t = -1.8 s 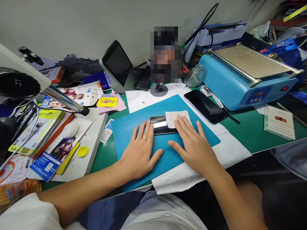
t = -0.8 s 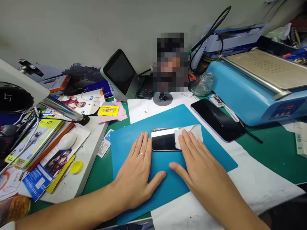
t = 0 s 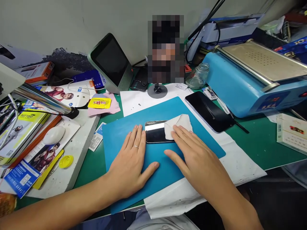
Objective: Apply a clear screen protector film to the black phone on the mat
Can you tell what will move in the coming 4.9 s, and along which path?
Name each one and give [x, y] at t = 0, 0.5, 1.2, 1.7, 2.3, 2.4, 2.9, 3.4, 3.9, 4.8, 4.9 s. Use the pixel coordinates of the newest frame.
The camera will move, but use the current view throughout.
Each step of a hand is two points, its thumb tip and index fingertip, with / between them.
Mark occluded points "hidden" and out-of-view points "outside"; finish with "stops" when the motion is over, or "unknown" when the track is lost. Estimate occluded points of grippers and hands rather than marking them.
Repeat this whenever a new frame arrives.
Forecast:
white cleaning wipe: [178, 125] [180, 119] [185, 125] [182, 122] [185, 128] [186, 130] [192, 135] [193, 132] [159, 121] [164, 129] [175, 132]
right hand: [168, 151]/[171, 132] [167, 139]/[171, 124] [172, 144]/[176, 127] [168, 144]/[177, 124] [172, 142]/[177, 128] [173, 149]/[179, 135] [166, 150]/[177, 125] [164, 153]/[176, 126] [135, 146]/[141, 121] [141, 163]/[145, 130] [154, 166]/[158, 132]

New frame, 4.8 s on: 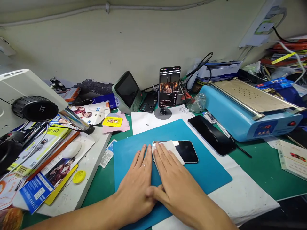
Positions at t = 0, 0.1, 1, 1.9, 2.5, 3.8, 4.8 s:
white cleaning wipe: [169, 149] [179, 152] [166, 144] [189, 152] [187, 145] [198, 156] [209, 159]
left hand: [161, 182]/[154, 148] [164, 184]/[154, 148] [162, 181]/[155, 148] [165, 185]/[156, 149] stops
right hand: [148, 184]/[152, 149] [160, 187]/[163, 152] [148, 170]/[150, 143] [167, 179]/[170, 148] [166, 168]/[173, 141] [210, 171]/[199, 150] [151, 146]/[154, 147]

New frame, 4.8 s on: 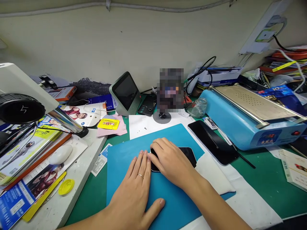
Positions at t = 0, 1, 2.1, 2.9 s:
clear screen protector: [186, 155] [185, 156] [187, 156] [163, 162]
right hand: [149, 152]/[152, 154] [146, 153]/[151, 153] [146, 154]/[151, 152] [148, 182]/[150, 154]

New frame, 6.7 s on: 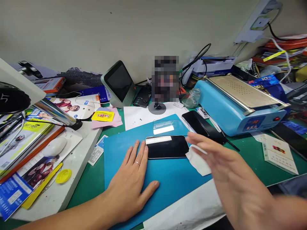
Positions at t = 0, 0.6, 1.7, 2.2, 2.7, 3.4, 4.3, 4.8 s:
white cleaning wipe: [199, 160] [199, 160] [195, 149] [190, 146] [190, 144] [181, 150] [169, 150] [168, 141]

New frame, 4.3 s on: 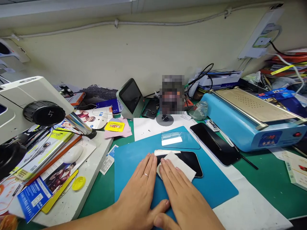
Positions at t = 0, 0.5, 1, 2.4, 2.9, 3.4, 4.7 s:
white cleaning wipe: [178, 165] [178, 155] [173, 158] [171, 163] [173, 163] [198, 169] [193, 157]
left hand: [164, 196]/[159, 157] [163, 197]/[158, 156] [161, 196]/[159, 156] [161, 202]/[160, 158] [157, 198]/[159, 157] [166, 198]/[159, 157] [166, 198]/[161, 159]
right hand: [157, 215]/[159, 166] [152, 183]/[161, 150] [149, 190]/[153, 155] [138, 206]/[151, 160] [141, 197]/[152, 158] [174, 200]/[183, 164] [163, 182]/[174, 150]

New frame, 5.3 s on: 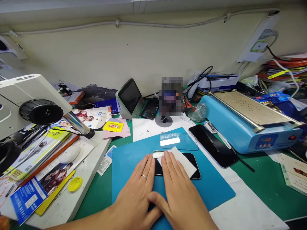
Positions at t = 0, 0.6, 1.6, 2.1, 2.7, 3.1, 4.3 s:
white cleaning wipe: [180, 161] [179, 166] [172, 162] [172, 162] [170, 162] [170, 163] [190, 169]
left hand: [161, 198]/[157, 160] [160, 197]/[158, 159] [154, 200]/[157, 159] [154, 201]/[158, 159] [160, 198]/[157, 160] [157, 200]/[157, 160] [164, 201]/[157, 159]
right hand: [150, 193]/[160, 157] [143, 203]/[156, 163] [138, 199]/[150, 161] [140, 202]/[150, 163] [151, 191]/[159, 158] [145, 197]/[154, 159] [177, 199]/[187, 164]

